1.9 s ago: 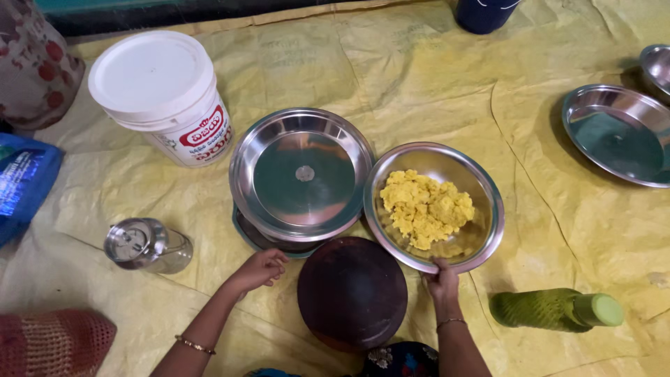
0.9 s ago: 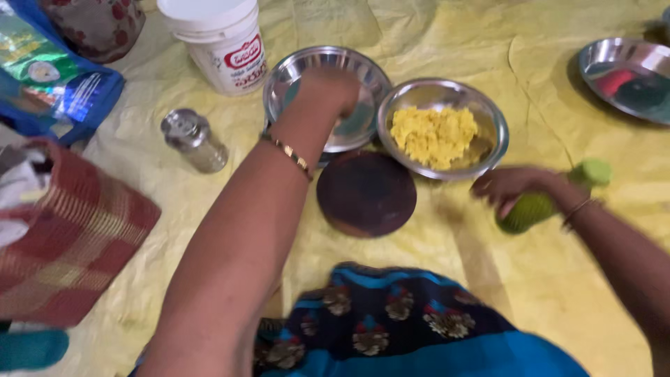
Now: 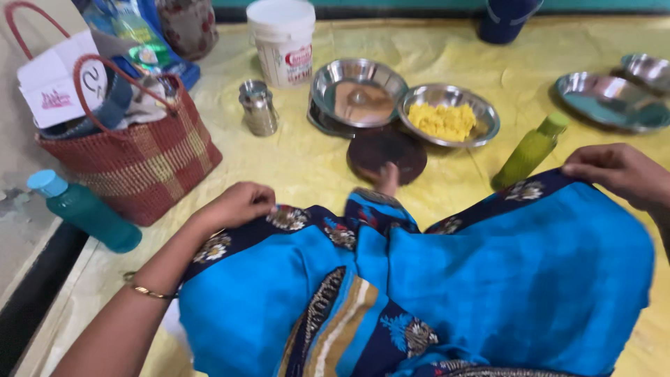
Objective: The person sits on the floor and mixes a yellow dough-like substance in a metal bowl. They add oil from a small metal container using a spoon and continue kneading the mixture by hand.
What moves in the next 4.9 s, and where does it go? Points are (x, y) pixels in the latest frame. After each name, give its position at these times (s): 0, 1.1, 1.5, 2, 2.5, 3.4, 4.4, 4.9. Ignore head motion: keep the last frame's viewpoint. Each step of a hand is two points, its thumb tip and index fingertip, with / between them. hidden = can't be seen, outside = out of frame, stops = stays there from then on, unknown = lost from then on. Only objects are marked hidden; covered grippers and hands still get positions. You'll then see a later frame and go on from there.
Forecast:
steel bowl of yellow dough: (448, 116) (448, 116) (448, 116) (448, 116) (448, 116) (448, 116) (436, 99) (423, 108)
dark round wooden board: (386, 156) (386, 156) (386, 156) (386, 156) (386, 156) (378, 176) (366, 186) (363, 185)
left hand: (273, 209)/(270, 209) (383, 241)/(384, 231) (394, 249)/(392, 236) (423, 270)/(407, 273) (397, 274)/(389, 280) (352, 223)/(346, 221) (337, 225)/(322, 211) (335, 218)/(321, 214)
right hand: (571, 169)/(568, 174) (444, 216)/(447, 213) (419, 236)/(420, 233) (437, 256)/(437, 250) (355, 178)/(359, 175) (405, 194)/(414, 193) (447, 163)/(444, 168) (432, 178)/(436, 180)

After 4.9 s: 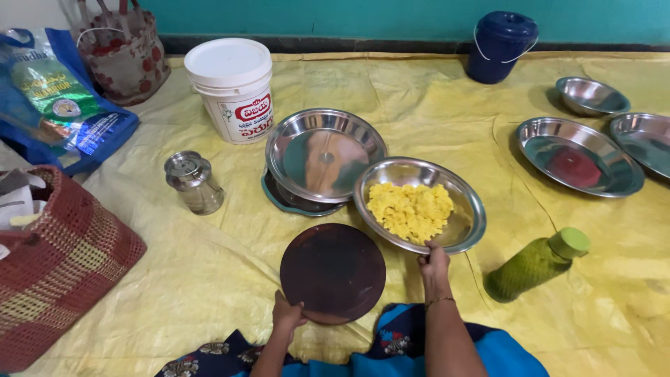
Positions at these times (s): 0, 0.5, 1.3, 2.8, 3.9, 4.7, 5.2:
steel bowl of yellow dough: (419, 205) (332, 253) (330, 259) (331, 265) (335, 263) (313, 262) (313, 262)
left hand: (300, 301)/(282, 293) (270, 285)/(266, 279) (273, 299)/(263, 283) (267, 293)/(262, 283) (228, 297)/(219, 289) (149, 357)/(145, 343) outside
right hand: (427, 237)/(432, 241) (390, 273)/(390, 275) (332, 214)/(339, 202) (341, 232)/(343, 219) (397, 259)/(386, 261) (407, 253)/(397, 254) (317, 253)/(320, 245)

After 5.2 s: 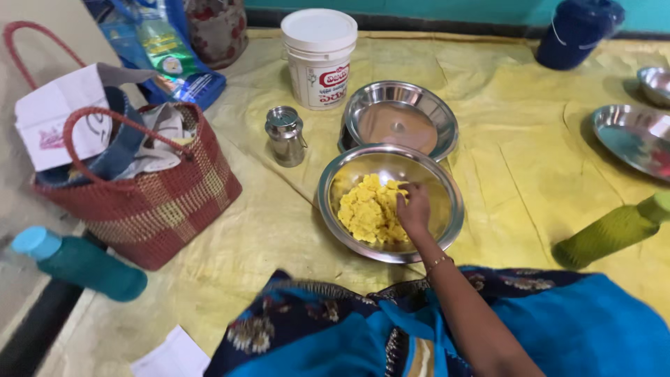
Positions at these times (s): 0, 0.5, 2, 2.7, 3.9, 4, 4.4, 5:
small steel oil can: (286, 137) (286, 137) (268, 137) (315, 90) (503, 224) (494, 220) (483, 227) (484, 222)
round steel can lid: (282, 116) (282, 116) (262, 118) (325, 60) (522, 200) (513, 198) (495, 212) (496, 201)
left hand: (245, 305)/(242, 299) (292, 249)/(292, 243) (281, 197)/(276, 187) (297, 201)/(294, 195) (446, 319)/(441, 308) (444, 321)/(439, 323) (420, 319)/(412, 317) (465, 213)/(470, 191)
right hand: (397, 193)/(400, 187) (380, 185)/(383, 169) (279, 140)/(286, 141) (346, 89)/(343, 95) (526, 218)/(519, 227) (518, 219)/(511, 226) (516, 233)/(514, 234) (485, 228)/(493, 193)

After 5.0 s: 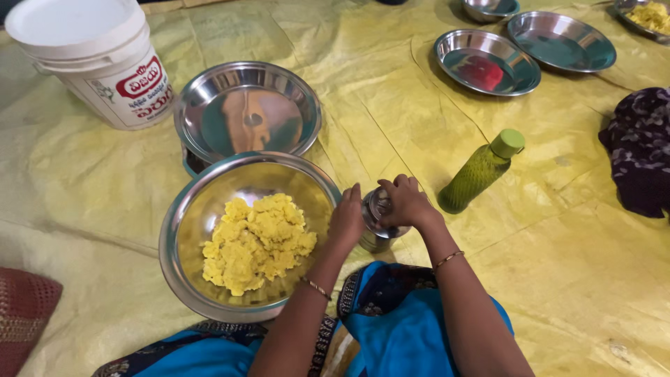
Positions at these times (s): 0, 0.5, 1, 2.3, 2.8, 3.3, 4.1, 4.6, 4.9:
small steel oil can: (379, 224) (381, 230) (389, 232) (380, 238) (379, 233) (378, 224) stops
round steel can lid: (383, 206) (386, 215) (393, 220) (383, 221) (383, 216) (381, 208) stops
left hand: (359, 213)/(358, 187) (367, 228)/(367, 213) (366, 228)/(370, 219) (362, 222)/(366, 219) (360, 218)/(365, 217) (358, 211)/(364, 208) (355, 206)/(358, 202) stops
right hand: (382, 228)/(380, 184) (390, 232)/(381, 194) (401, 207)/(401, 198) (381, 242)/(380, 197) (378, 239)/(380, 196) (373, 229)/(377, 187) (374, 231)/(372, 185) (380, 231)/(365, 189) (381, 229)/(365, 189)

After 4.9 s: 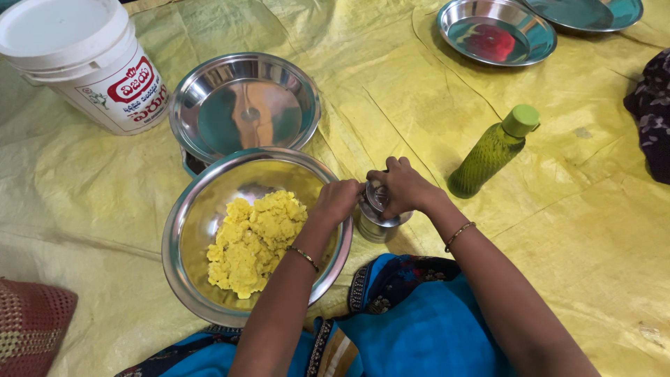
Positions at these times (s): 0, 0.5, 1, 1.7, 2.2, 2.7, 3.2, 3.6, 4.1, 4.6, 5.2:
round steel can lid: (382, 196) (386, 185) (383, 185) (384, 169) (343, 205) (271, 220) (184, 226) (185, 229) (190, 230) (229, 231) (246, 230)
left hand: (361, 195)/(364, 190) (361, 194)/(365, 186) (360, 193)/(362, 186) (324, 178)/(345, 171) (313, 219)/(322, 213) (256, 238)/(260, 232) (170, 253)/(176, 248) (170, 252)/(175, 248) (176, 247)/(181, 242) (213, 248)/(220, 242) (242, 252)/(245, 246)
right hand: (386, 219)/(367, 178) (377, 208)/(382, 201) (381, 198)/(387, 194) (419, 165)/(415, 169) (387, 182)/(383, 168) (295, 229)/(260, 215) (295, 229)/(268, 202) (296, 248)/(266, 228) (268, 265)/(232, 255) (252, 250)/(212, 237) (252, 247)/(255, 202)

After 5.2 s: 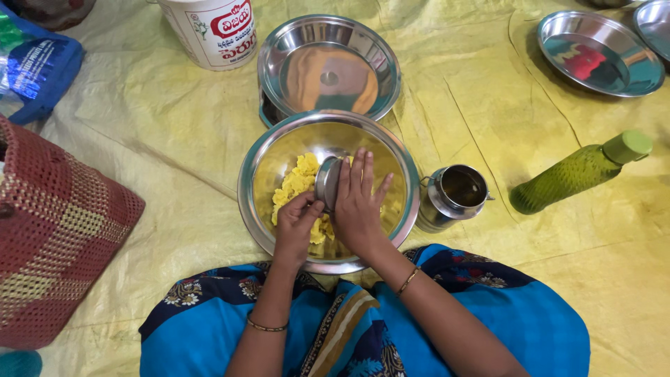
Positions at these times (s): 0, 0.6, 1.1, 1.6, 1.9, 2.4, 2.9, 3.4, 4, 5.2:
round steel can lid: (331, 183) (302, 169) (293, 167) (287, 167) (286, 166) (290, 172) (292, 174) stops
left hand: (322, 202)/(326, 198) (294, 191)/(296, 183) (277, 190)/(278, 186) (271, 189)/(271, 183) (271, 188)/(270, 183) (274, 191)/(273, 186) (276, 192)/(276, 188) stops
right hand: (332, 200)/(349, 158) (324, 220)/(326, 189) (326, 221)/(331, 191) (339, 236)/(340, 206) (364, 223)/(365, 217) (459, 173)/(462, 171) (462, 184)/(460, 187) (462, 187)/(462, 188) (471, 195)/(474, 184) (483, 192)/(487, 184)

